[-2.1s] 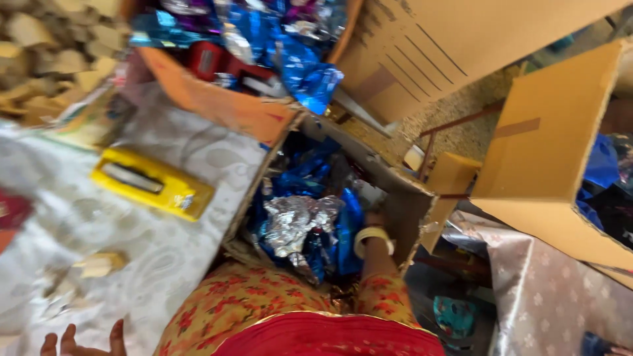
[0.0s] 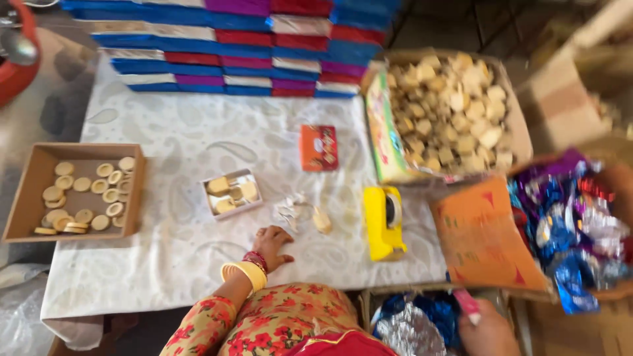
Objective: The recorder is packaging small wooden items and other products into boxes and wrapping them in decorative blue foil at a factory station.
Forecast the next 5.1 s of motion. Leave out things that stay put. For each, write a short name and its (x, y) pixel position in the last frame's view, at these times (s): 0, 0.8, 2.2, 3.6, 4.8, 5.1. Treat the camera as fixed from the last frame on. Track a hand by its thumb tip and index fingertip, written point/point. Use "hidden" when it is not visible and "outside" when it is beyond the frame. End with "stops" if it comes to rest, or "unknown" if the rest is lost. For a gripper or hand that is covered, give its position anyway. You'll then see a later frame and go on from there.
cream and pink printed box lid: (467, 305) (245, 199) (254, 208) (269, 197) (265, 209) (257, 209)
small white wiping rag: (291, 211) (315, 217) (261, 182) hidden (279, 184) (268, 181)
left hand: (295, 258)/(292, 239) (204, 187)/(249, 182) (244, 187)/(269, 188) (250, 194)/(254, 188) (258, 197)/(271, 192) (252, 199)/(266, 197)
right hand: (462, 317)/(469, 305) (320, 220)/(315, 203) (259, 189)/(249, 178) (253, 213)/(249, 207) (284, 192)/(279, 180) (270, 189)/(265, 177)

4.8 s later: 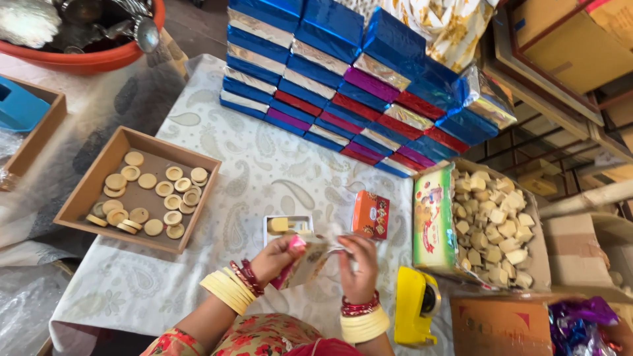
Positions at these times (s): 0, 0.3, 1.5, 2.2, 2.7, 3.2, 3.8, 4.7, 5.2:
cream and pink printed box lid: (302, 261) (303, 262) (304, 254) (314, 251) (306, 249) (294, 236) (290, 243) (286, 251) (343, 233)
white box base holding wooden pieces: (287, 229) (287, 229) (287, 229) (287, 229) (287, 229) hidden hidden (282, 272) hidden
small white wiping rag: (334, 243) (327, 238) (320, 271) (353, 266) (329, 279) stops
left hand: (300, 247)/(310, 244) (296, 249)/(307, 249) (311, 271)/(314, 256) (301, 248)/(300, 231) (285, 249)/(283, 234) (285, 233)/(262, 214) (270, 222)/(265, 219) (267, 238)/(261, 227) (253, 243)/(254, 237)
right hand: (339, 253)/(338, 241) (328, 248)/(328, 235) (327, 268)/(326, 246) (341, 269)/(345, 257) (341, 263)/(340, 249) (314, 247)/(316, 239) (304, 257)/(315, 231) (301, 263)/(310, 258) (352, 251)/(358, 248)

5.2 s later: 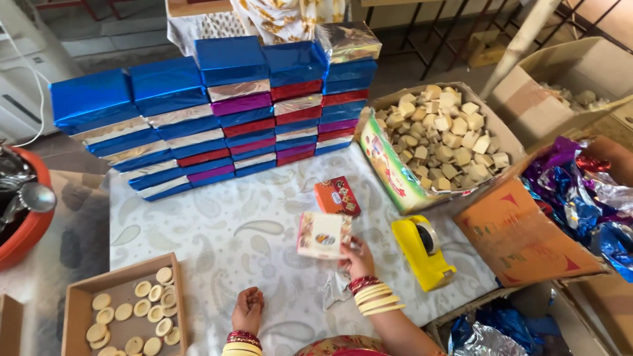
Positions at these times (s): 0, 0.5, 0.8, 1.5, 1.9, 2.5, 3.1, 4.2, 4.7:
cream and pink printed box lid: (324, 235) (339, 199) (355, 190) stops
blue and silver foil wrapping sheet: hidden hidden hidden hidden hidden (510, 326) (496, 333) (518, 314) (461, 271)
crumpled silver and blue foil: (487, 339) (487, 339) (487, 339) (487, 339) (487, 339) outside outside outside hidden
left hand: (258, 295)/(257, 289) (257, 300)/(257, 294) (257, 294)/(257, 289) (257, 274)/(257, 271) (317, 276)/(316, 271) (329, 275)/(327, 271) (334, 286)/(332, 278) (463, 318)/(459, 282) (398, 285)/(397, 283)
right hand: (342, 246)/(348, 237) (357, 203)/(363, 196) (356, 193)/(375, 176) (492, 272)/(532, 238) (528, 312)/(529, 308) outside (520, 335)/(521, 328) (536, 323)/(545, 322) (441, 324)/(439, 311)

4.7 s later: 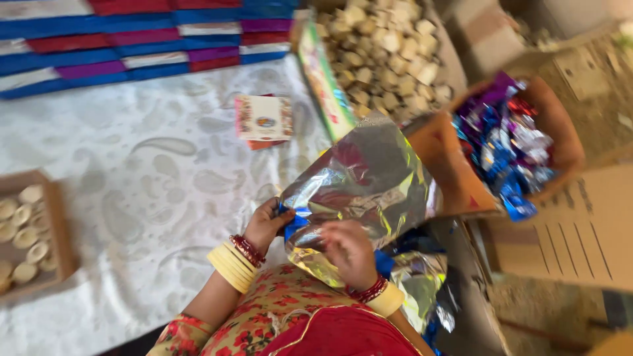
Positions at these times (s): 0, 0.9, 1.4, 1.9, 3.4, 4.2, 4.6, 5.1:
cream and pink printed box lid: (263, 118) (263, 118) (285, 125) (248, 180) (190, 195) (211, 187) (214, 202) (193, 182)
blue and silver foil wrapping sheet: (358, 198) (206, 198) (223, 212) (226, 201) (204, 187) (227, 195) (231, 203) (234, 205)
left hand: (293, 214)/(293, 211) (191, 236)/(184, 222) (200, 241)/(179, 207) (203, 237)/(171, 203) (194, 236)/(190, 230) (209, 216)/(204, 207) (206, 244)/(208, 231) (216, 253)/(218, 247)
right hand: (322, 250)/(320, 238) (203, 235)/(179, 217) (297, 129)/(311, 126) (277, 180)/(282, 168) (241, 185)/(238, 182) (235, 187)/(228, 168) (238, 184)/(236, 173) (222, 184)/(214, 163)

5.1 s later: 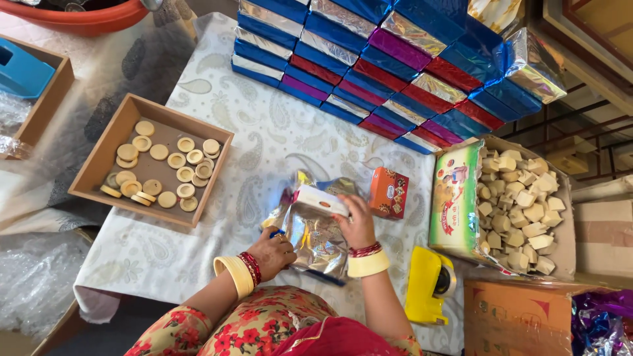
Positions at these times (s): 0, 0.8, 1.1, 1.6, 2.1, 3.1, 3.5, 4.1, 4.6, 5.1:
cream and pink printed box lid: (320, 201) (312, 222) (312, 222) hidden hidden hidden hidden hidden hidden hidden
white box base holding wooden pieces: (320, 201) (313, 218) (313, 218) (313, 212) (301, 203) (299, 208) (298, 211) (299, 209) (306, 211) (292, 208)
blue and silver foil wrapping sheet: (315, 232) (320, 207) (325, 203) (313, 208) (301, 200) (296, 204) (297, 214) (299, 214) (288, 219) (286, 213)
left hand: (285, 265)/(290, 261) (292, 268)/(298, 265) (303, 242)/(302, 240) (285, 247)/(292, 219) (286, 215)/(271, 180) (279, 215)/(272, 203) (288, 219)/(283, 192) (279, 201)/(266, 197) (297, 254)/(300, 247) (291, 237)/(293, 217)
right hand: (332, 215)/(341, 196) (313, 246)/(313, 234) (321, 258)/(322, 245) (331, 221)/(331, 216) (319, 219)/(320, 214) (310, 234)/(316, 206) (311, 230)/(318, 202) (313, 220)/(322, 211) (309, 220)/(321, 212) (314, 196)/(322, 182)

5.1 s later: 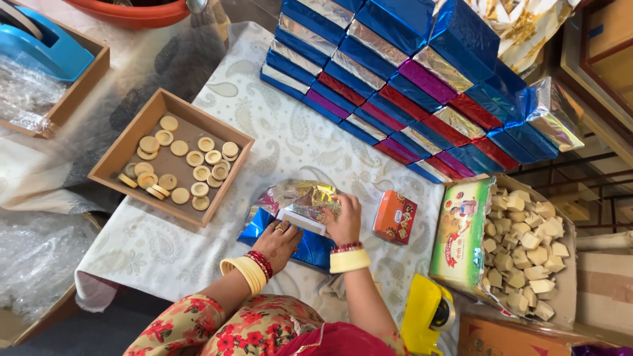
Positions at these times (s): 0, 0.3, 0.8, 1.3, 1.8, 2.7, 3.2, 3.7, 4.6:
left hand: (296, 250)/(301, 231) (295, 249)/(299, 228) (296, 247)/(298, 228) (299, 239)/(303, 221) (265, 240)/(269, 237) (289, 248)/(296, 238) (288, 246)/(296, 232) (278, 253)/(282, 239) (284, 241)/(291, 239)
right hand: (323, 212)/(333, 199) (313, 198)/(321, 172) (310, 232)/(313, 232) (298, 261)/(302, 240) (304, 255)/(302, 237) (339, 220)/(348, 208) (298, 257)/(303, 231) (316, 257)/(308, 245) (311, 266)/(305, 252)

